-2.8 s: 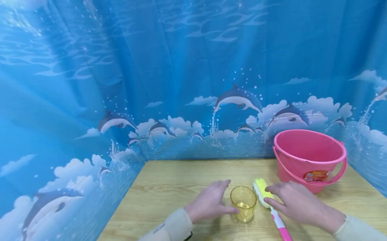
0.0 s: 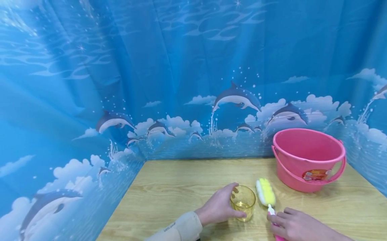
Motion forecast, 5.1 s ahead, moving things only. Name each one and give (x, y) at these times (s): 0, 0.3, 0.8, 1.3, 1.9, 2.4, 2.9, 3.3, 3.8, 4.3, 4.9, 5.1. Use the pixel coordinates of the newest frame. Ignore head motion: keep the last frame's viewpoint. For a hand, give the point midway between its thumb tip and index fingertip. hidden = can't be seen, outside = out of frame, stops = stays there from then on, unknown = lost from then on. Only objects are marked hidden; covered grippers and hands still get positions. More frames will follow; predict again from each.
sponge bottle brush with pink handle: (272, 212) (272, 209) (275, 203) (279, 192) (287, 178) (282, 179) (271, 181) (261, 181) (251, 180) (248, 178) stops
right hand: (273, 234) (271, 227) (275, 213) (277, 196) (284, 178) (279, 179) (268, 181) unknown

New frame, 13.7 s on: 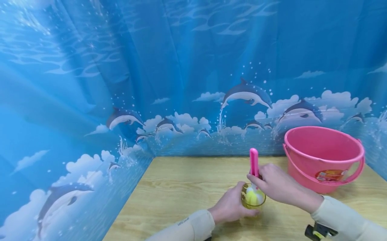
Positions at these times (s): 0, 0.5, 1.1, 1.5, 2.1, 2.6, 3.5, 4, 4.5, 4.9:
right hand: (251, 181) (250, 176) (249, 177) (248, 179) (250, 175) (250, 179) (248, 176) (249, 176) (251, 171) (250, 177)

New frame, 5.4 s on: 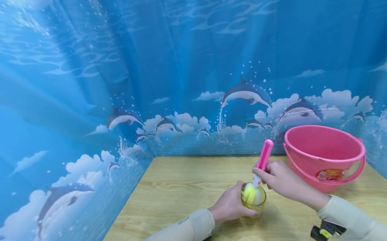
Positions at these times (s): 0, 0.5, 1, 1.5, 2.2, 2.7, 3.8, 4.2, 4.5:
sponge bottle brush with pink handle: (259, 174) (258, 172) (255, 174) (255, 170) (252, 177) stops
right hand: (254, 174) (253, 173) (251, 177) (251, 171) (249, 179) stops

